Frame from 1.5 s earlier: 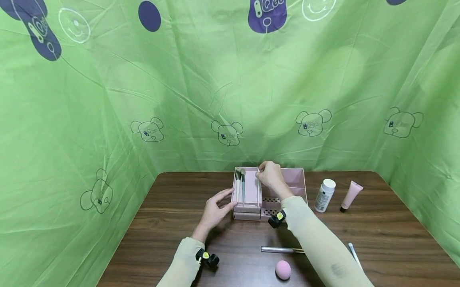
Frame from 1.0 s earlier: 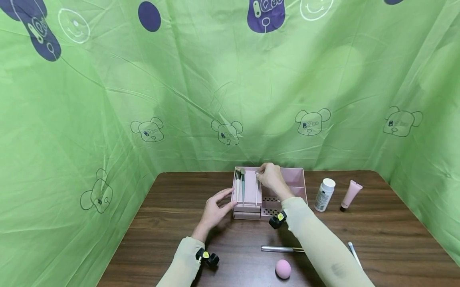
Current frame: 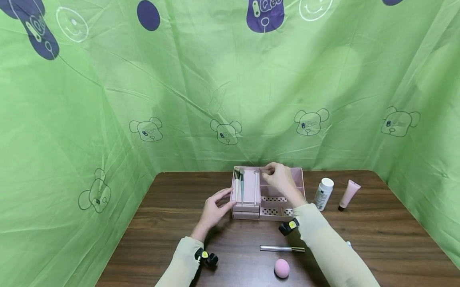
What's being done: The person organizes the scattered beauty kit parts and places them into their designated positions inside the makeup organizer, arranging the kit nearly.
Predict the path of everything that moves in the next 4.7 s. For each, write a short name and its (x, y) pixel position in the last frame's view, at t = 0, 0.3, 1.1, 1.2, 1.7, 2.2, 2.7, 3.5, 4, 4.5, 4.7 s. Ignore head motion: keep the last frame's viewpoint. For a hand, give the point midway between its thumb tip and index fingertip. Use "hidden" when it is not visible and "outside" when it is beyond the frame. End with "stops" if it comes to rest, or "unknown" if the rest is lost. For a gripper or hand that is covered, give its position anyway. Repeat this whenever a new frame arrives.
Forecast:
right hand: (264, 172) (268, 173) (279, 179) (281, 180) (294, 189) (306, 200) (314, 210) (329, 222) (340, 230) (346, 243) (347, 245)

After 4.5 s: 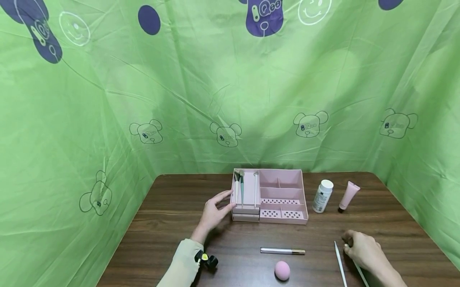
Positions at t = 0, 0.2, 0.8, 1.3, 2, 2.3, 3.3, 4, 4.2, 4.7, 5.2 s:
light blue makeup brush: (357, 265) (354, 265) (350, 261) (339, 254) (316, 232) (306, 224) (275, 197) (258, 188) (255, 186) stops
right hand: (346, 245) (347, 247) (344, 239) (332, 226) (311, 209) (301, 202) (269, 174) (254, 165) (252, 163) (252, 160) (251, 163)

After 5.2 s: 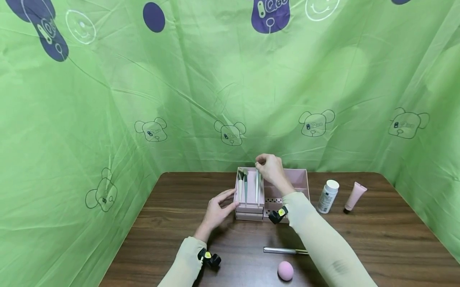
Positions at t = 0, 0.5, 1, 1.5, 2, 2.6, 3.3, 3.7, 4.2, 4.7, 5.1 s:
right hand: (255, 162) (255, 165) (258, 167) (264, 168) (270, 170) (281, 177) (295, 188) (304, 197) (316, 208) (326, 218) (335, 228)

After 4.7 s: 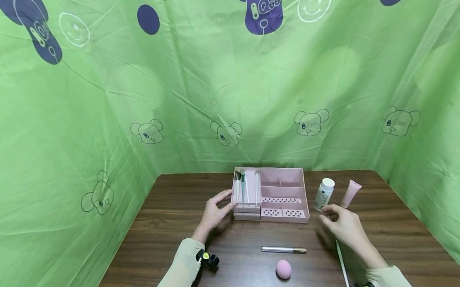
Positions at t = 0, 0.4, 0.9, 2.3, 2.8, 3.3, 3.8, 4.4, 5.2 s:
light blue makeup brush: (342, 263) (342, 263) (342, 263) (334, 261) (317, 241) (307, 227) (296, 215) (279, 201) (261, 187)
right hand: (322, 216) (331, 226) (332, 234) (327, 232) (312, 216) (302, 202) (290, 190) (275, 176) (259, 164)

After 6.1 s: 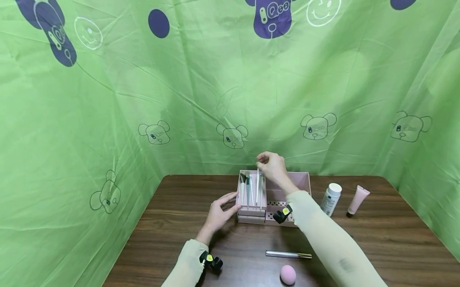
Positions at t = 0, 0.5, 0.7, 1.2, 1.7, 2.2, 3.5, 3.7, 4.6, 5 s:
right hand: (257, 162) (255, 163) (256, 164) (257, 166) (260, 166) (264, 172) (280, 220) (283, 225) (288, 239) (288, 245)

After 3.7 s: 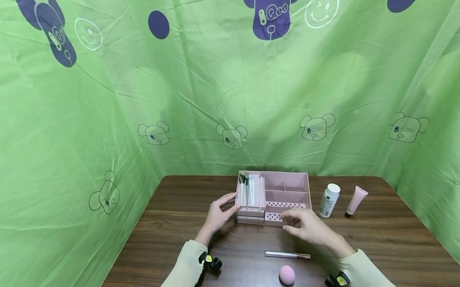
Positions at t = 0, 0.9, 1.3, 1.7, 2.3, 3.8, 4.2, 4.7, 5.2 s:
silver cosmetic pen: (287, 254) (287, 254) (287, 254) (288, 255) (289, 254) (292, 229) (291, 216) (290, 206) (286, 200)
right hand: (282, 225) (287, 239) (287, 245) (289, 252) (290, 258) (294, 231) (293, 218) (292, 209) (288, 202)

